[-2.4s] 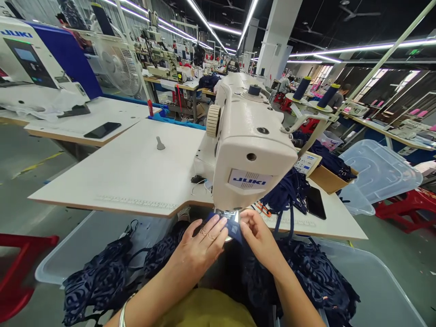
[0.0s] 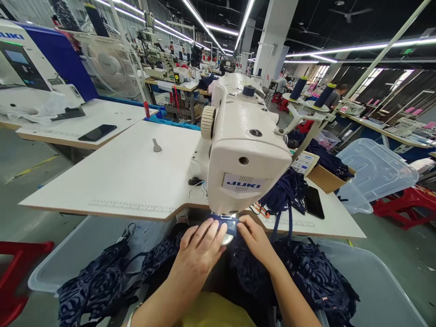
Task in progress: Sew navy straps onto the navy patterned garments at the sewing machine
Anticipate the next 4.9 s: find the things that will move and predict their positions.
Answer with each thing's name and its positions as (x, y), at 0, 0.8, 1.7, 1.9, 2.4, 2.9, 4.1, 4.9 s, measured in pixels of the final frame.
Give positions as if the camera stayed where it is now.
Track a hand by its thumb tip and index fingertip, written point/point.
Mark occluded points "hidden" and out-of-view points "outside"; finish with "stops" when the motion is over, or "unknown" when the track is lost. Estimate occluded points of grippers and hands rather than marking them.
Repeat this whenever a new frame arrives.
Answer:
navy patterned bra garment: (237, 254) (229, 269) (229, 258) (229, 257) (231, 261) (232, 255) (234, 254) (224, 259)
navy strap: hidden hidden hidden hidden hidden hidden (311, 236) (259, 209)
left hand: (222, 243)/(227, 227) (203, 249)/(219, 237) (207, 246)/(225, 229) (208, 245)/(224, 228) (209, 243)/(224, 227) (210, 247)/(224, 232) (229, 246)/(234, 232) (213, 254)/(228, 246)
right hand: (239, 226)/(237, 227) (226, 226)/(223, 229) (237, 215)/(237, 215) (236, 214)/(236, 214) (237, 212)/(236, 214) (244, 215)/(242, 219) (309, 237)/(303, 240) (250, 209)/(250, 212)

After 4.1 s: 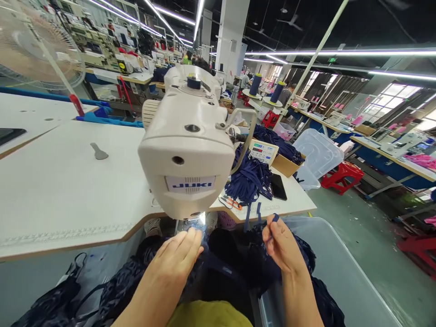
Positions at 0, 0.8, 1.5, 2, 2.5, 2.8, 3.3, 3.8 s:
navy patterned bra garment: (203, 259) (193, 268) (194, 268) (199, 267) (202, 268) (204, 265) (207, 262) (206, 258)
navy strap: (274, 221) (227, 206) (235, 211) (215, 217) (221, 216) (223, 216) (236, 217) (234, 217)
left hand: (197, 253)/(203, 236) (180, 266)/(197, 252) (179, 265)/(192, 252) (184, 272)/(199, 255) (183, 268)/(200, 251) (192, 261)/(203, 245) (196, 254)/(202, 234) (197, 248)/(201, 230)
right hand: (273, 222)/(269, 225) (217, 208)/(218, 211) (210, 224)/(215, 209) (201, 225)/(206, 223) (200, 225)/(203, 223) (203, 222)/(203, 221) (200, 212)/(192, 209) (193, 207)/(188, 197)

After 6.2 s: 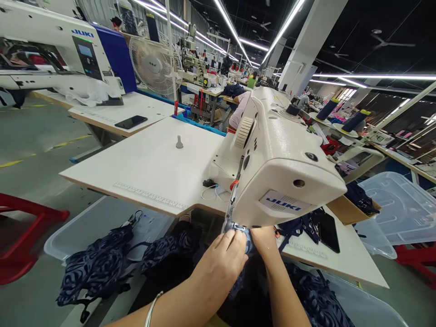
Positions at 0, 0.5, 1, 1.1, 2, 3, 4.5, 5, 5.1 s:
navy patterned bra garment: (244, 268) (231, 260) (223, 254) (210, 257) (235, 310) (227, 309) (237, 299) (237, 303) (238, 303)
navy strap: (283, 242) (283, 242) (285, 246) (268, 232) (249, 264) (247, 296) (262, 263) (271, 278) (272, 283)
left hand: (244, 251)/(247, 235) (210, 257)/(204, 260) (174, 237)/(169, 238) (156, 224)/(151, 227) (246, 273)/(244, 276) (232, 279)/(238, 279) (240, 276)/(234, 276) (234, 283)/(241, 284) (235, 283)/(239, 287)
right hand: (249, 219)/(236, 210) (245, 215)/(238, 207) (257, 215)/(252, 213) (290, 226)/(289, 229) (253, 258)/(250, 254) (242, 276)/(239, 282) (251, 271)/(247, 273) (248, 276)/(250, 280) (250, 278)/(250, 284)

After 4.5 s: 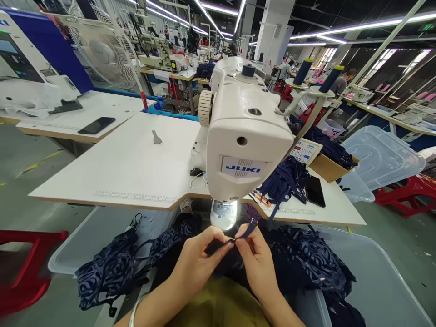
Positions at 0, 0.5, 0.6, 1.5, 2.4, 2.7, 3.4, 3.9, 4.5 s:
navy patterned bra garment: (228, 263) (227, 267) (228, 267) (222, 250) (228, 233) (231, 232) (234, 232) (229, 231) (226, 233)
navy strap: (248, 230) (256, 240) (257, 244) (234, 218) (251, 208) (267, 212) (268, 211) (252, 210) (232, 209)
left hand: (229, 245)/(224, 247) (224, 252)/(230, 251) (224, 252)/(228, 254) (220, 234)/(214, 233) (221, 234)/(232, 225) (228, 229)/(231, 216) (228, 226)/(231, 211) (228, 227)/(227, 212) (229, 226)/(232, 211)
right hand: (238, 238)/(235, 241) (236, 243)/(238, 246) (238, 244)/(238, 249) (228, 227)/(226, 228) (236, 203)/(236, 205) (236, 198)/(233, 199) (231, 192)/(223, 186) unknown

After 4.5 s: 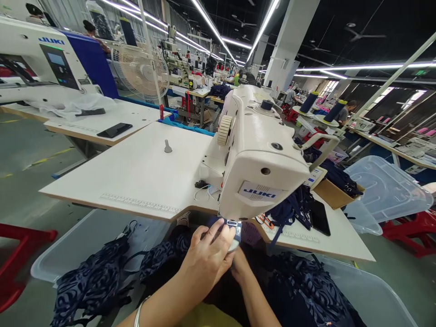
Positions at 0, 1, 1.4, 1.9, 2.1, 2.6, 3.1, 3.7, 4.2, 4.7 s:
navy patterned bra garment: (228, 254) (233, 275) (233, 279) (230, 277) (228, 300) (229, 259) (235, 255) (235, 252) (234, 253) (238, 251)
left hand: (234, 248)/(238, 231) (222, 268)/(226, 266) (227, 274)/(223, 274) (231, 289)/(230, 262) (227, 285)/(224, 274) (220, 250)/(238, 241) (222, 242)/(233, 230) (221, 242)/(232, 229) (220, 239)/(230, 228) (236, 249)/(235, 229)
right hand: (229, 237)/(222, 236) (244, 246)/(231, 255) (238, 245)/(237, 258) (235, 260)/(228, 262) (230, 273)/(222, 276) (240, 225)/(240, 228) (243, 216)/(239, 218) (242, 216)/(238, 217) (240, 216)/(235, 222) (243, 216)/(239, 218)

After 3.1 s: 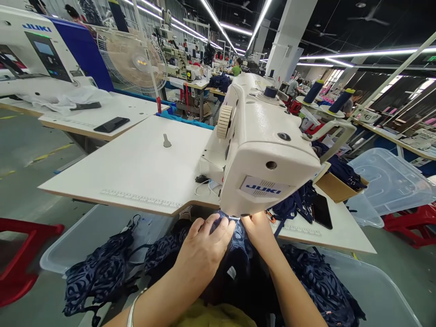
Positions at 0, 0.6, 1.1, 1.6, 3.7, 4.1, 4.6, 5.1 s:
navy patterned bra garment: (236, 250) (237, 247) (236, 247) (240, 245) (239, 241) (256, 253) (231, 264) (238, 272)
navy strap: hidden hidden hidden hidden hidden hidden (283, 184) (299, 196)
left hand: (223, 236)/(235, 225) (222, 237)/(233, 223) (221, 234)/(231, 223) (237, 244)/(236, 224) (229, 243)/(236, 226) (259, 277)/(254, 235) (229, 233)/(229, 231) (239, 243)/(235, 229)
right hand: (245, 211)/(240, 213) (244, 211)/(239, 212) (242, 210)/(236, 216) (245, 210)/(240, 212) (251, 232)/(240, 240) (283, 253)/(270, 256) (277, 183)/(278, 178) (308, 198)/(298, 193)

